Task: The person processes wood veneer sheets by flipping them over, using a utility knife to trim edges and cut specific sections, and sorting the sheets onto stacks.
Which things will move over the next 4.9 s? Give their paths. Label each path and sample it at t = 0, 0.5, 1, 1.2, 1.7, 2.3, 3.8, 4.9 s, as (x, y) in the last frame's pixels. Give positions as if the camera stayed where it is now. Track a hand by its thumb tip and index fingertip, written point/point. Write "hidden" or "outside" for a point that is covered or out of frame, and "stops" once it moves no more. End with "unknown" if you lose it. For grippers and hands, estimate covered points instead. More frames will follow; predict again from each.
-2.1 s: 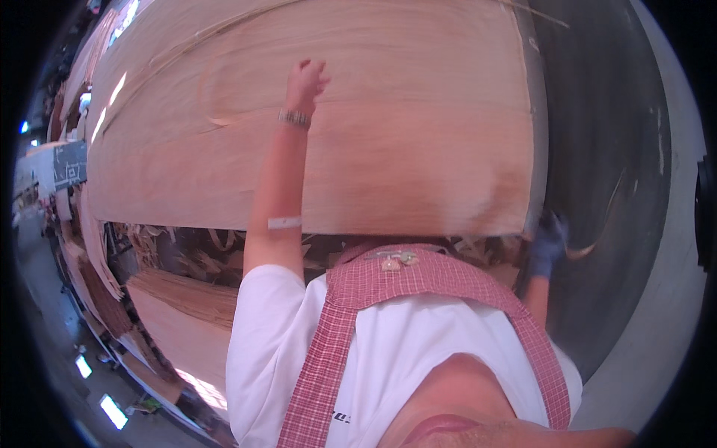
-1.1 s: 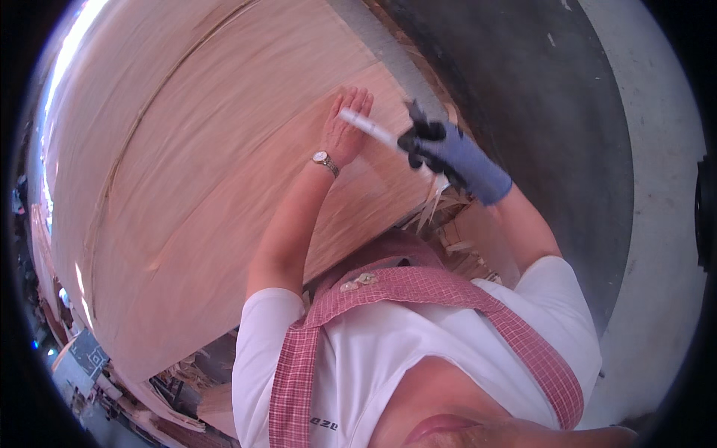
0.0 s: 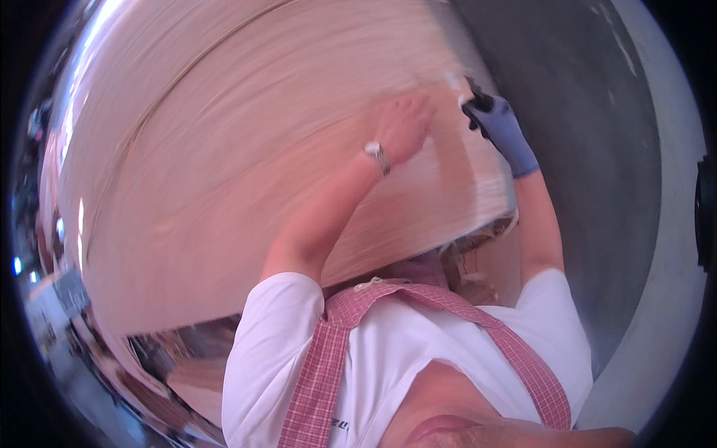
black utility knife: (474, 91) (272, 169) (291, 158) (269, 169) (167, 233) (163, 245) (121, 261) (93, 285)
white tape strip: (462, 103) (271, 173) (294, 162) (263, 179) (173, 230) (164, 243) hidden (93, 295)
left hand: (418, 126)/(425, 108) (250, 203)/(242, 184) (257, 195)/(255, 175) (234, 212)/(223, 191) (166, 255)/(150, 243) (154, 246)/(150, 236) (122, 279)/(119, 271) (97, 295)/(92, 291)
right hand: (458, 106)/(463, 112) (258, 183)/(263, 187) (290, 164)/(299, 158) (263, 186)/(271, 186) (163, 245)/(169, 238) (159, 254)/(166, 253) (123, 266)/(123, 261) (94, 290)/(97, 287)

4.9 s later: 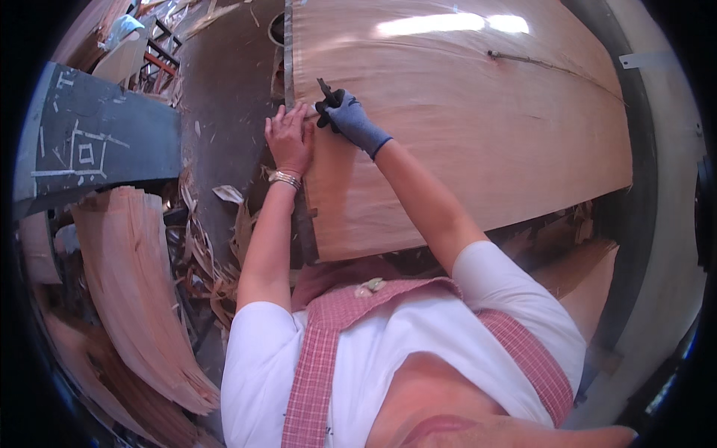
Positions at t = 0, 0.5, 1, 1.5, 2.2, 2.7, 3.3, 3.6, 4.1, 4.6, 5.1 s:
black utility knife: (327, 93) (369, 106) (469, 82) (490, 78) (417, 71) (334, 74) (398, 156) (413, 320) outside outside outside
large wood veneer sheet: (448, 95) (448, 95) (448, 95) (448, 95) (436, 8) (484, 69) (522, 115) (516, 228) (481, 379) (473, 432) (468, 437)
thin bamboo stick: (560, 69) (560, 69) (560, 69) (529, 57) (422, 10) hidden hidden hidden hidden hidden hidden
left hand: (310, 122)/(304, 103) (315, 137)/(315, 112) (342, 59)/(359, 36) outside outside (435, 131)/(438, 126) (464, 212)/(461, 196) (371, 264)/(353, 268) (364, 272)/(369, 280) (427, 360)/(425, 353) (427, 387)/(425, 381)
right hand: (315, 106)/(325, 105) (346, 117)/(373, 113) (460, 71)/(465, 84) (480, 75)/(486, 83) (283, 71)/(296, 83) (338, 70)/(359, 86) (398, 137)/(400, 138) (417, 311)/(407, 308) outside/(404, 443) outside outside

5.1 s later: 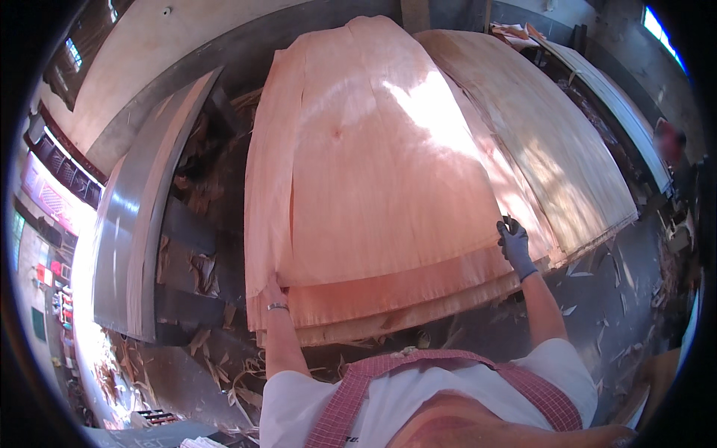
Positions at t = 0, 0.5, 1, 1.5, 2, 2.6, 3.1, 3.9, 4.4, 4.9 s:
black utility knife: (509, 224) (501, 263) (499, 252) (496, 261) (502, 264) (498, 266) (495, 267) (434, 267) (386, 264) (397, 270)
large wood veneer sheet: (364, 168) (360, 192) (363, 190) (358, 242) (360, 256) (362, 251) (359, 224) (373, 207) (382, 198) (382, 198)
thin bamboo stick: hidden hidden hidden hidden hidden hidden hidden (543, 262) (350, 172) (337, 167)
bundle of veneer sheets: (403, 289) (403, 289) (403, 289) (403, 289) (403, 289) (403, 289) (403, 289) (403, 289) (403, 289) (509, 268)
left hand: (268, 271)/(271, 272) (282, 314)/(285, 311) (285, 302)/(288, 298) (290, 313)/(291, 315) (297, 320)/(300, 322) (294, 322)/(298, 323) (287, 319)/(292, 323) (351, 302)/(337, 287) (345, 300)/(336, 288) (471, 285)/(478, 254)
right hand: (497, 223)/(499, 221) (498, 264)/(502, 258) (494, 254)/(498, 247) (489, 260)/(494, 251) (496, 263)/(501, 254) (492, 266)/(500, 258) (489, 271)/(498, 260) (541, 306)/(542, 306) (380, 267)/(390, 258) (515, 257)/(518, 267)

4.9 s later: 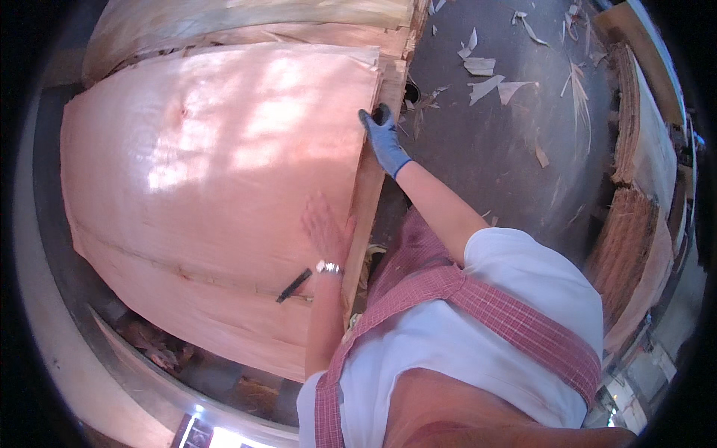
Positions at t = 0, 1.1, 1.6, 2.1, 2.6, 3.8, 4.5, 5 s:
large wood veneer sheet: (218, 190) (218, 147) (182, 239) (177, 232) (192, 185) (252, 192) (242, 218) (246, 219)
bundle of veneer sheets: (364, 146) (347, 108) (265, 147) (269, 154) (301, 112) (338, 174) (332, 191) (315, 194)
left hand: (352, 219)/(317, 194) (361, 138)/(330, 119) (291, 161)/(287, 162) (286, 158)/(274, 157) (320, 124)/(301, 123) (322, 220)/(338, 208) (308, 234)/(326, 211) (306, 237)/(316, 216)
right hand: (358, 117)/(375, 112) (334, 109)/(340, 105) (281, 150)/(270, 115) (285, 141)/(280, 103) (347, 104)/(334, 103) (357, 109)/(351, 115) (351, 164)/(356, 172) (338, 172)/(341, 175)

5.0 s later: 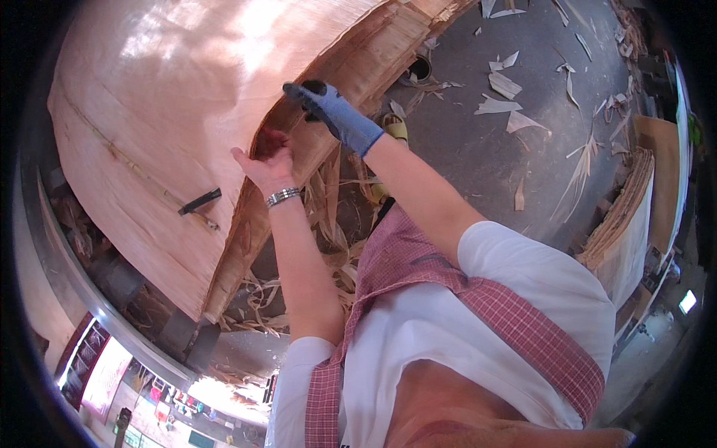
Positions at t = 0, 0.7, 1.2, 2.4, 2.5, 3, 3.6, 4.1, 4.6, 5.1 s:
large wood veneer sheet: (179, 101) (199, 97) (198, 100) (226, 138) (226, 136) (225, 136) (194, 88) (208, 19) outside (145, 17)
bundle of veneer sheets: (271, 114) (298, 125) (296, 111) (281, 160) (280, 158) (279, 156) (312, 97) (340, 27) (330, 22) (228, 23)
left hand: (233, 148)/(254, 131) (256, 157)/(256, 156) (267, 145)/(250, 145) (228, 216)/(230, 211) (222, 218)/(224, 211) (219, 221)/(229, 219) (294, 152)/(275, 139) (328, 70)/(308, 42) (318, 58)/(299, 29) (273, 55)/(260, 51)
right hand: (292, 87)/(297, 95) (320, 58)/(332, 71) (317, 51)/(334, 66) (319, 53)/(341, 59) (324, 50)/(338, 56) (315, 57)/(336, 62) (334, 46)/(362, 46) (338, 62)/(357, 52) (345, 56)/(347, 47) (282, 39)/(264, 18)

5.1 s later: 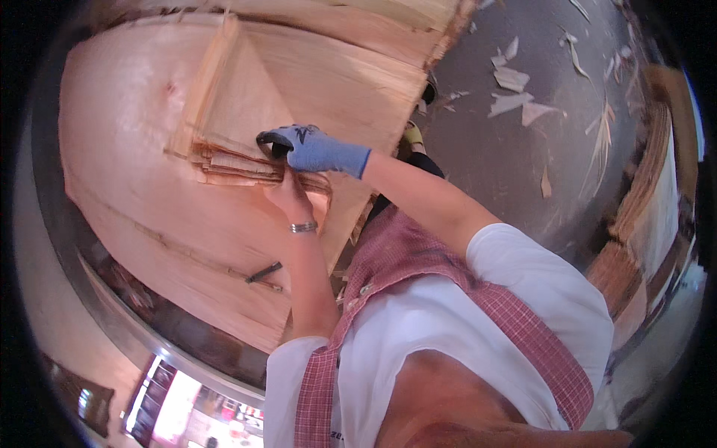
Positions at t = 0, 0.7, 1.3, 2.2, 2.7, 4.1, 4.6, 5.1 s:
large wood veneer sheet: (151, 162) (156, 200) stops
left hand: (290, 158)/(275, 152) (258, 144)/(250, 140) stops
right hand: (293, 149)/(267, 127) (286, 124)/(296, 84) (267, 127)/(287, 90) (284, 117)/(302, 88) (269, 119)/(285, 90) (263, 119)/(287, 85) (261, 129)/(277, 88) (282, 137)/(289, 101)

